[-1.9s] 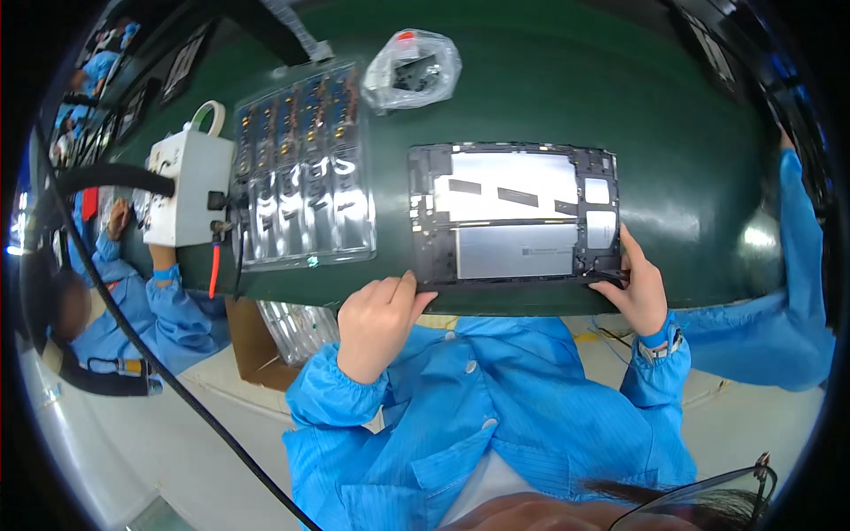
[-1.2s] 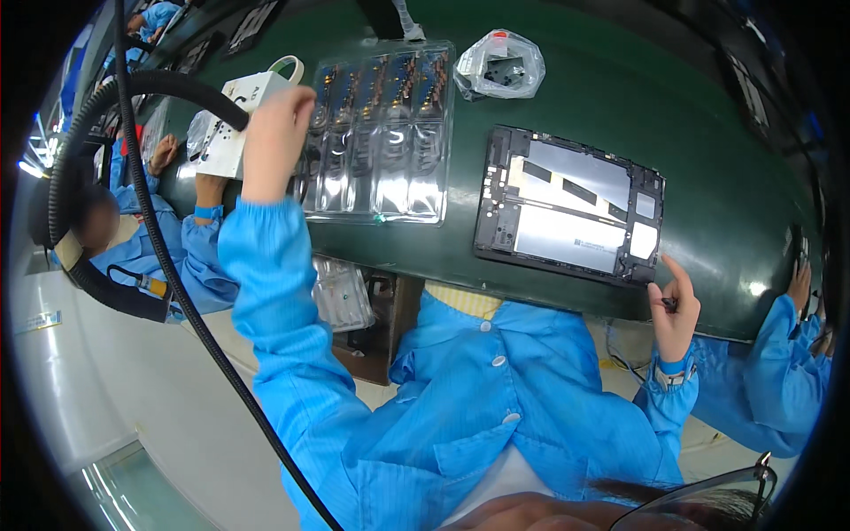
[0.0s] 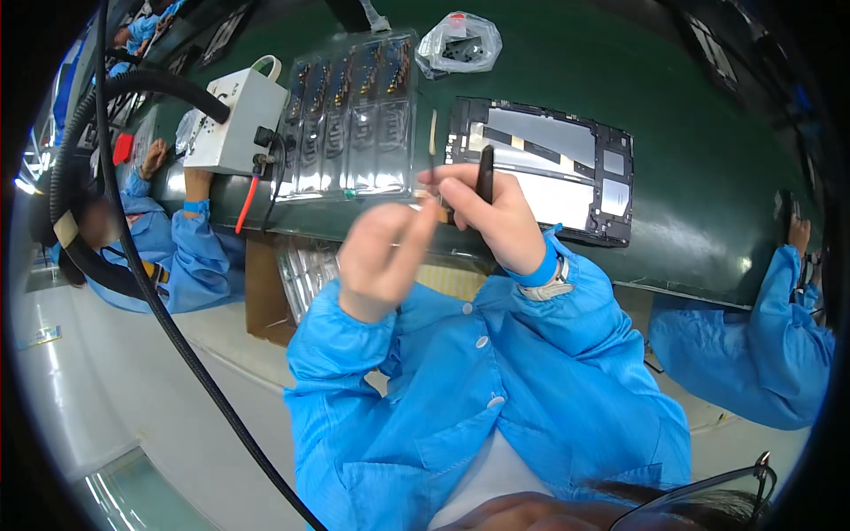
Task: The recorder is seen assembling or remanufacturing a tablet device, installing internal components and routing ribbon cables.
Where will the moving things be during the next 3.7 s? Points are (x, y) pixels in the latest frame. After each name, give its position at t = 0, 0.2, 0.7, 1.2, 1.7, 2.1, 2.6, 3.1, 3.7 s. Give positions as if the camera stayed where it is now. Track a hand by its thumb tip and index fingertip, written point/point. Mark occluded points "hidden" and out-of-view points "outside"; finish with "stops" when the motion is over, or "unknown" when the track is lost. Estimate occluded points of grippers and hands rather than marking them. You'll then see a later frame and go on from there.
black tweezers: (485, 179) (514, 185) (495, 257) (490, 268) (510, 263) (515, 269) (558, 258) (523, 302) (547, 292)
thin black flex cable (first): (433, 153) (475, 163) (497, 181) (456, 218) (482, 225) (487, 214) (490, 225) (465, 222) (488, 238)
left hand: (408, 223)/(418, 199) (462, 249)/(470, 226) (457, 224)/(469, 200) (298, 236)/(298, 223) (282, 275)/(278, 276) (447, 214)/(438, 191) (480, 229)/(473, 209) (452, 220)/(449, 208) (343, 203)/(346, 190)
right hand: (448, 182)/(427, 182) (464, 185)/(450, 180) (497, 247)/(482, 219) (500, 249)/(482, 226) (494, 242)/(483, 230) (494, 250)/(481, 243) (495, 237)/(498, 215) (467, 244)/(473, 228) (501, 250)/(495, 233)

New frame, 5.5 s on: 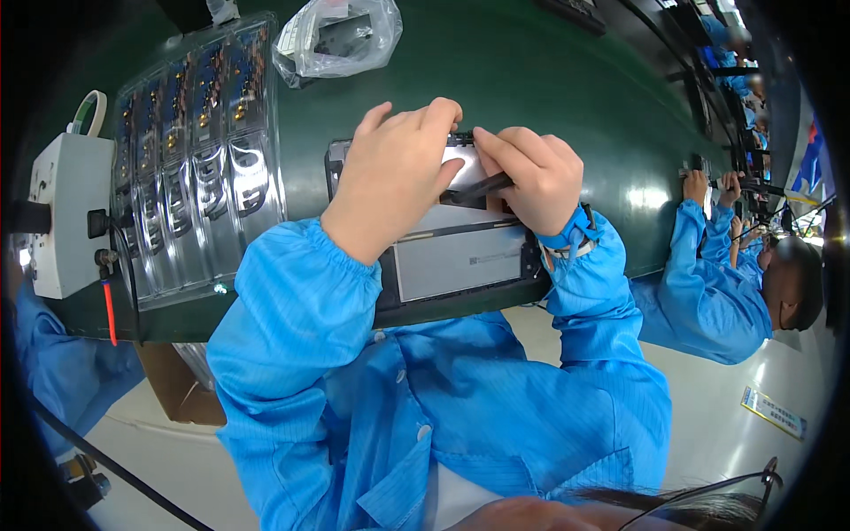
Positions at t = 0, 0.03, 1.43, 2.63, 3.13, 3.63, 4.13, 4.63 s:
opened tablet with silver battery (first): (438, 219) (438, 220) (464, 217) (467, 218) (467, 215) (487, 223) (454, 227) (453, 260)
black tweezers: (481, 187) (481, 187) (555, 194) (556, 157) (556, 153) (563, 166) (470, 173) (459, 192)
thin black flex cable (first): (461, 138) (459, 138) (506, 148) (508, 155) (519, 155) (494, 155) hidden hidden
left hand: (450, 160)/(452, 125) (450, 161)/(453, 126) (439, 162)/(471, 139) (450, 169)/(462, 159) (461, 166)/(469, 166) (465, 290)/(488, 262) (431, 317)/(458, 287) (423, 314)/(440, 288)
right hand: (485, 157)/(478, 142) (484, 156)/(478, 140) (556, 180)/(559, 147) (544, 153)/(550, 138) (542, 153)/(549, 136) (561, 149)/(561, 127) (494, 156)/(468, 131) (477, 179)/(457, 155)

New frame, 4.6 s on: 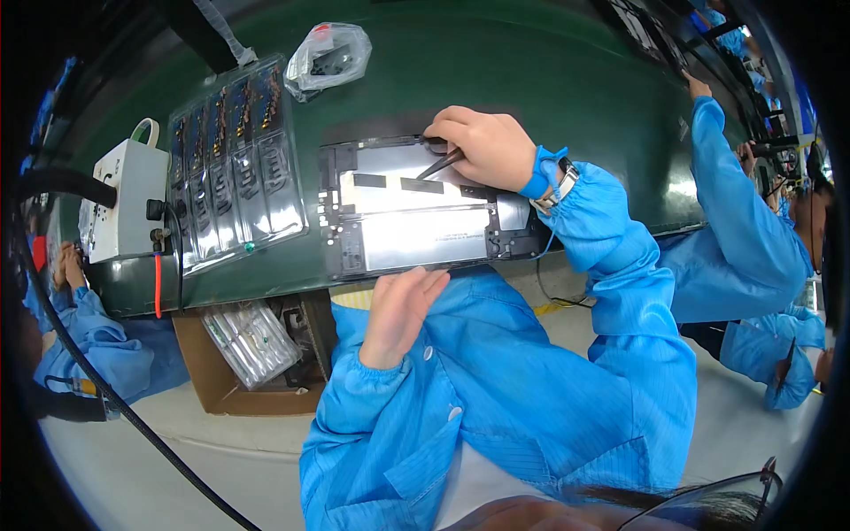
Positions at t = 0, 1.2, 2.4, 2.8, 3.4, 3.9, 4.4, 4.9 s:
opened tablet with silver battery (first): (428, 206) (546, 209) (533, 213) (559, 185) (444, 158) (612, 277) (602, 298) (597, 294)
black tweezers: (441, 165) (662, 148) (664, 163) (602, 95) (509, 27) (740, 164) (753, 224) (765, 239)
left hand: (419, 272)/(437, 251) (526, 267)/(574, 248) (524, 273)/(573, 264) (560, 260)/(612, 234) (502, 223)/(502, 220) (519, 320)/(578, 306) (553, 389)/(606, 376) (563, 400)/(608, 382)
right hand: (456, 152)/(433, 134) (544, 77)/(541, 32) (643, 66)/(634, 32) (677, 75)/(665, 46) (478, 58)/(473, 50) (664, 163)/(653, 150) (669, 253)/(671, 234) (675, 257)/(682, 249)

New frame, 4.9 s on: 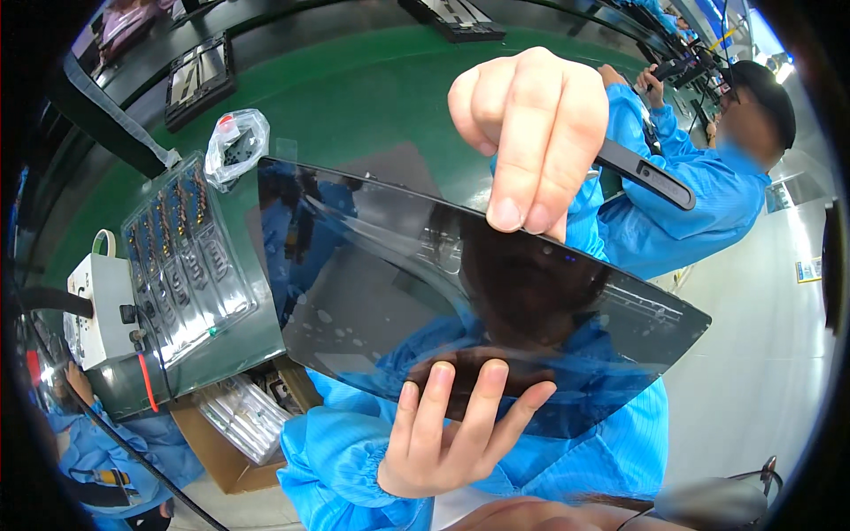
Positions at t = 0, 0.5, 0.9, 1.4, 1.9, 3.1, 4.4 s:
opened tablet with silver battery (first): (471, 299) (405, 180) (348, 226) (344, 233) (368, 133) (165, 116) (165, 116)
black foam pad: (379, 173) (379, 173) (379, 173) (379, 173) (362, 179) (223, 90) (223, 90)
black tweezers: (640, 173) (376, 133) (319, 136) (353, 104) hidden hidden (397, 252)
left hand: (512, 400)/(543, 371) (458, 265)/(454, 252) (369, 284)/(373, 259) (318, 327)/(277, 299) (319, 190)/(307, 164) (276, 189)/(275, 170) (338, 272)/(343, 243)
right hand: (539, 237)/(535, 227) (431, 90)/(420, 78) (334, 165)/(339, 165) (345, 137)/(349, 126) (462, 170)/(462, 124) (337, 47)/(352, 28) (390, 268)/(362, 274)

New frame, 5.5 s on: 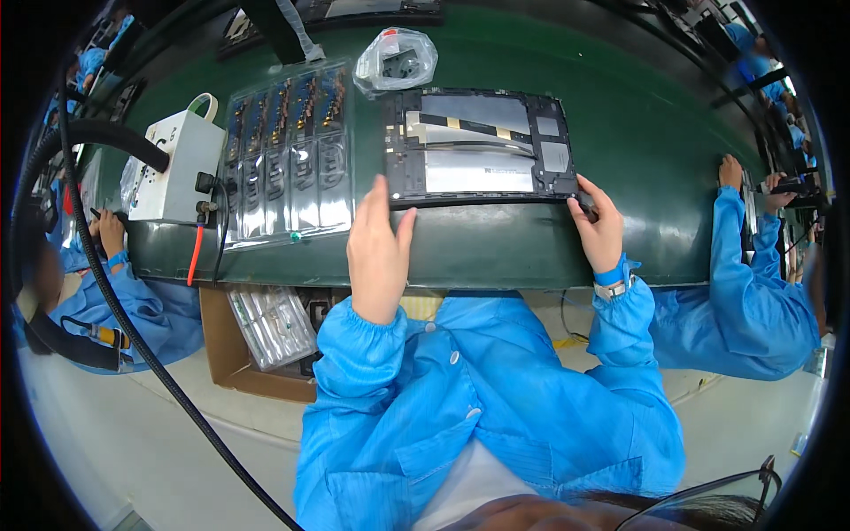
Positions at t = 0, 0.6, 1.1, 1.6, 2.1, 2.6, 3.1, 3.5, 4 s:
black tweezers: (584, 203) (547, 139) (494, 70) (475, 85) (475, 94) (526, 74) (304, 254) (178, 336) (171, 336)
opened tablet with silver battery (second): (481, 146) (460, 201) stops
clear plastic bag of small black parts: (396, 61) (396, 61) (408, 72) (417, 93) (416, 94) (420, 89) (412, 89) stops
left hand: (407, 209)/(383, 180) (377, 268)/(357, 240) (410, 121)/(417, 106) (435, 149)/(428, 126) (432, 144)/(427, 122) (425, 127)/(420, 102) (227, 262)/(238, 237) (175, 345)/(171, 319) (173, 367)/(164, 342)
right hand: (572, 203)/(577, 179) (575, 257)/(579, 234) (463, 75)/(453, 68) (453, 97)/(449, 88) (458, 107)/(449, 98) (510, 76)/(491, 71) (324, 241)/(301, 248) (178, 322)/(178, 330) (177, 322)/(173, 327)

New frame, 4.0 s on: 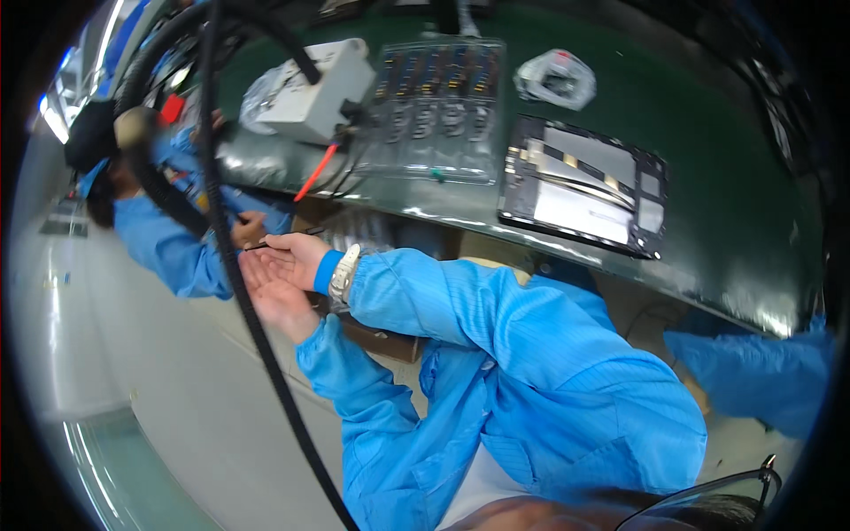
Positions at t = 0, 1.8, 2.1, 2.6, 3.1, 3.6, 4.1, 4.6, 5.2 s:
black tweezers: (258, 246) (641, 151) (641, 150) (722, 212) (719, 235) (706, 234) (696, 277) (587, 227) (587, 263)
thin black flex cable (second): hidden hidden hidden hidden hidden hidden hidden (559, 195) (563, 227)
left hand: (248, 276)/(247, 251) (583, 154)/(591, 121) (582, 152)/(591, 120) (517, 228)/(504, 195) (432, 111)/(422, 113) (378, 62)/(379, 64) (389, 58)/(384, 56) (537, 259)/(537, 252) (537, 244)/(542, 220)
right hand: (271, 234)/(262, 239) (619, 153)/(612, 141) (618, 151)/(612, 139) (705, 215)/(696, 203) (701, 218)/(696, 209) (698, 213)/(692, 203) (671, 239)/(662, 224) (551, 228)/(536, 223) (559, 248)/(555, 221)

